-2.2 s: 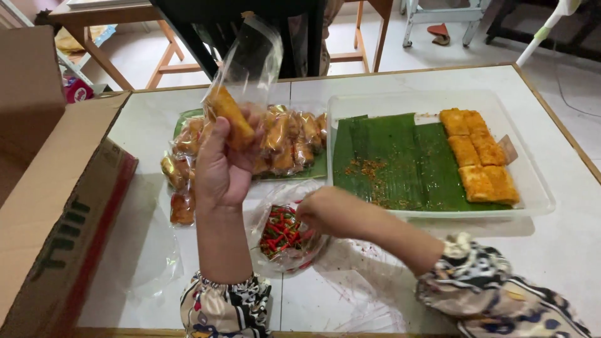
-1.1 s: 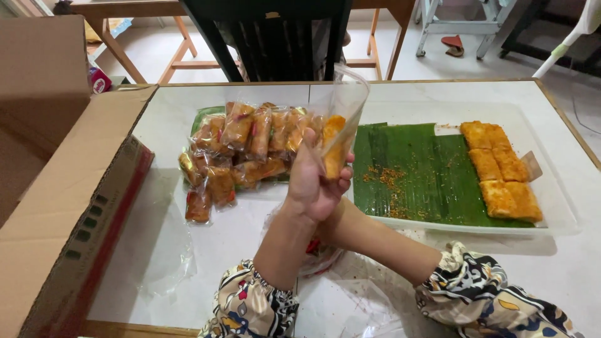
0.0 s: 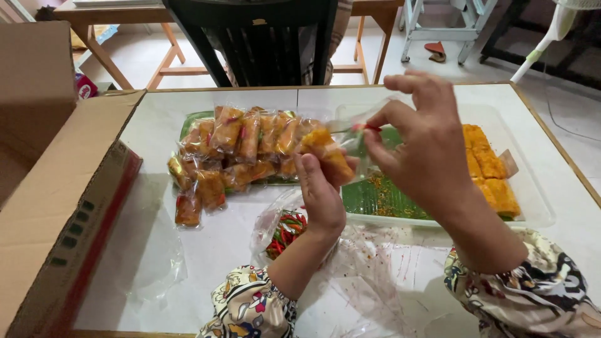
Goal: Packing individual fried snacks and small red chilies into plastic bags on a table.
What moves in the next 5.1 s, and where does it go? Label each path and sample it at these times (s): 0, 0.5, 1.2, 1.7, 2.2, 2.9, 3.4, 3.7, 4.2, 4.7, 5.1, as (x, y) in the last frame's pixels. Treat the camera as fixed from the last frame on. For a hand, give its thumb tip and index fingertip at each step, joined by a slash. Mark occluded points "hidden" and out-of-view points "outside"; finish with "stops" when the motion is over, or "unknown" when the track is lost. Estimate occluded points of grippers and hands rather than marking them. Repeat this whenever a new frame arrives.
fried snack in clear plastic bag: (328, 154) (330, 163) (326, 157) (371, 182) (386, 211) (392, 230) (387, 222) (377, 210) (353, 191) (383, 182) (387, 179)
small red chili: (368, 128) (343, 155) (364, 167) (379, 175) (383, 206) (393, 225) (391, 217) (379, 204) (358, 182) (389, 169) (387, 165)
left hand: (306, 157)/(320, 143) (303, 152)/(334, 138) (307, 141)/(292, 130) (348, 153)/(345, 153) (385, 178)/(387, 176) (399, 190)/(403, 188) (399, 189)/(399, 190) (354, 168)/(356, 169) (325, 145)/(324, 149) (376, 182)/(357, 128) (361, 159)/(373, 143)
right hand: (366, 128)/(375, 125) (356, 171)/(344, 152) (343, 151)/(390, 64) (398, 153)/(417, 111) (443, 186)/(427, 161) (465, 158)/(463, 155) (412, 180)/(411, 190) (567, 154)/(543, 146) (371, 177)/(365, 177) (413, 147)/(400, 157) (409, 148)/(390, 142)

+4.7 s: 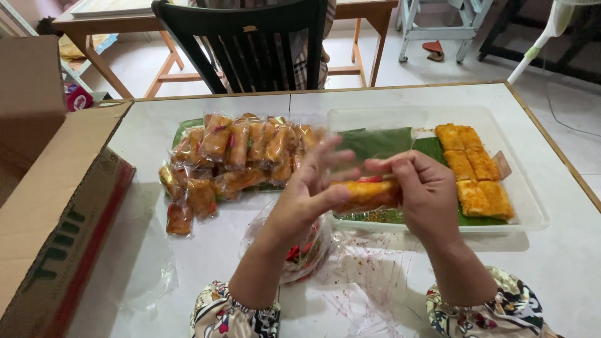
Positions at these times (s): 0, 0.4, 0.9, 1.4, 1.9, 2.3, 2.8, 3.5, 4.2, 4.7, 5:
fried snack in clear plastic bag: (364, 192) (369, 189) (363, 193) (358, 180) (368, 177) (358, 176) (349, 185) (176, 148) (181, 147) (184, 152) (184, 152)
small red chili: (370, 179) (369, 175) (368, 180) (367, 185) (366, 190) (362, 192) (349, 202) hidden hidden hidden hidden
left hand: (353, 195)/(337, 138) (341, 170)/(354, 153) (331, 175)/(336, 181) (332, 178)/(332, 173) (342, 173)/(351, 164) (325, 161)/(331, 172) (329, 194)/(337, 180) (181, 148)/(180, 145) (193, 153)/(169, 142) (150, 137)/(147, 122) (133, 169)/(115, 158)
right hand: (396, 156)/(383, 166) (391, 157)/(372, 151) (406, 181)/(396, 193) (387, 194)/(385, 173) (387, 161)/(380, 157) (393, 162)/(386, 170) (377, 168)/(376, 159) (381, 294)/(374, 293) (501, 282)/(506, 259) (498, 287)/(526, 267) (486, 271)/(515, 235)

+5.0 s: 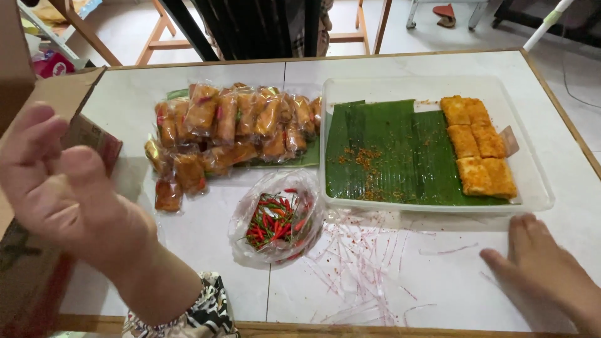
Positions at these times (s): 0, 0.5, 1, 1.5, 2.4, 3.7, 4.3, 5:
clear plastic bag: hidden (358, 279) (341, 276) (379, 245) (372, 202) (318, 182) (339, 157) (336, 142)
left hand: (77, 143)/(57, 130) (28, 250)/outside (47, 257)/(19, 240) (312, 214)/(293, 157) (350, 212)/(368, 168) (273, 154)/(268, 166) (281, 143)/(292, 121) (330, 155)/(333, 154)
right hand: (483, 250)/(516, 215) (370, 252)/(365, 243) (328, 261)/(321, 253) (384, 231)/(385, 230) (435, 222)/(386, 172) (380, 278)/(347, 276) (366, 168)/(379, 138) (374, 161)/(385, 138)

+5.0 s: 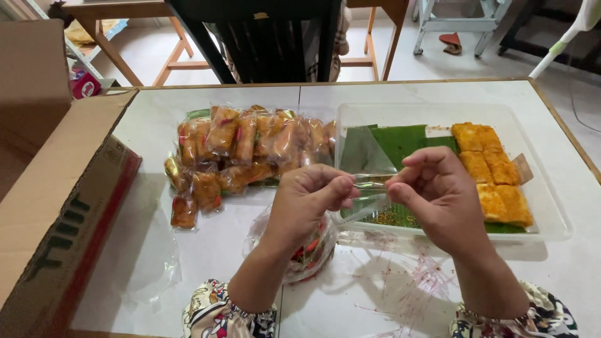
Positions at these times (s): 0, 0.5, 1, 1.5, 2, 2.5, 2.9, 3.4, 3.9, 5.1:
clear plastic bag: (357, 169) (324, 147) (323, 146) (320, 143) (365, 158) (348, 131) (347, 132) (348, 134) (374, 149) (396, 169)
golden breaded fried snack: (491, 203) (491, 203) (484, 204) (470, 212) (451, 174) (410, 180) (423, 161) (419, 153) (413, 150) (418, 166)
left hand: (351, 182)/(353, 181) (320, 171)/(319, 156) (317, 171)/(317, 154) (316, 166)/(316, 149) (362, 158)/(362, 149) (364, 145)/(372, 146) (369, 152)/(381, 140) (368, 156)/(383, 142) (385, 168)/(387, 143) (395, 213)/(405, 189)
right hand: (393, 189)/(405, 167) (484, 186)/(519, 175) (487, 201)/(507, 194) (479, 220)/(482, 206) (442, 184)/(455, 156) (403, 190)/(408, 166) (412, 167)/(418, 147) (411, 158)/(418, 142) (405, 159)/(411, 140) (405, 180)/(405, 138)

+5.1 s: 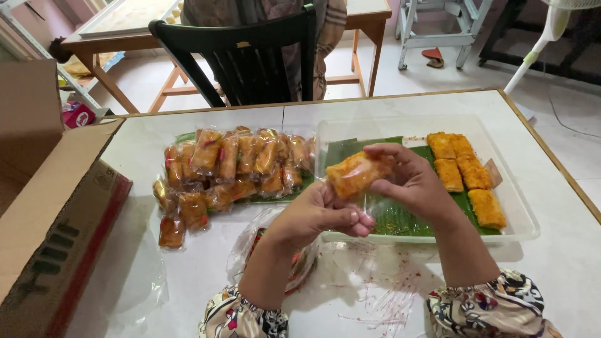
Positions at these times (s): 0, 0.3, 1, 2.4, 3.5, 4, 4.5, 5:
clear plastic bag: (359, 178) (361, 180) (369, 174) (295, 128) (310, 143) (308, 156) (306, 144) (327, 180)
golden breaded fried snack: (358, 174) (362, 173) (365, 160) (278, 154) (285, 155) (305, 164) (309, 168) (329, 194)
small red chili: hidden hidden hidden hidden (340, 126) (305, 142) (309, 158) (313, 175)
left hand: (359, 219)/(368, 196) (373, 232)/(378, 227) (343, 206)/(338, 197) (270, 154)/(282, 146) (292, 162)/(279, 135) (300, 167)/(297, 147) (284, 161)/(279, 131) (301, 166)/(304, 154)
right hand: (368, 188)/(367, 149) (374, 185)/(369, 152) (372, 175)/(380, 144) (287, 249)/(282, 246) (353, 131)/(356, 120) (312, 145)/(314, 145) (316, 133)/(317, 140) (359, 165)/(361, 172)

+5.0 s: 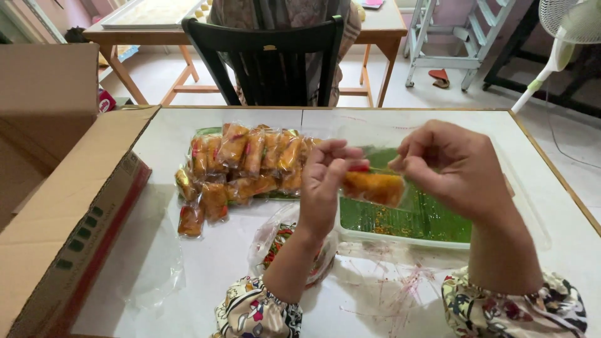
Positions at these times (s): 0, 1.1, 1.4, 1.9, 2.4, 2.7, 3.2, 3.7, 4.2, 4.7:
clear plastic bag: (372, 174) (386, 198) (382, 201) (372, 198) (373, 183) (363, 182) (387, 177) (393, 182) (391, 188) (397, 181)
golden breaded fried snack: (373, 187) (367, 206) (362, 208) (361, 206) (358, 198) (353, 199) (388, 189) (390, 191) (391, 189) (397, 181)
small red chili: (359, 168) hidden hidden hidden (344, 189) (342, 189) (374, 171) (375, 172) hidden hidden
left hand: (346, 160)/(348, 149) (374, 174)/(375, 169) (370, 175)/(373, 174) (367, 175)/(371, 164) (333, 159)/(337, 157) (331, 157)/(336, 154) (366, 169)/(377, 149) (365, 171)/(379, 157) (356, 171)/(354, 173) (382, 186)/(389, 161)
right hand: (406, 161)/(410, 167) (377, 175)/(371, 174) (392, 151)/(392, 152) (375, 166)/(379, 168) (573, 130)/(563, 106) (372, 197)/(364, 180) (414, 151)/(415, 163) (414, 165)/(400, 160) (429, 222)/(413, 189) (421, 181)/(412, 158)

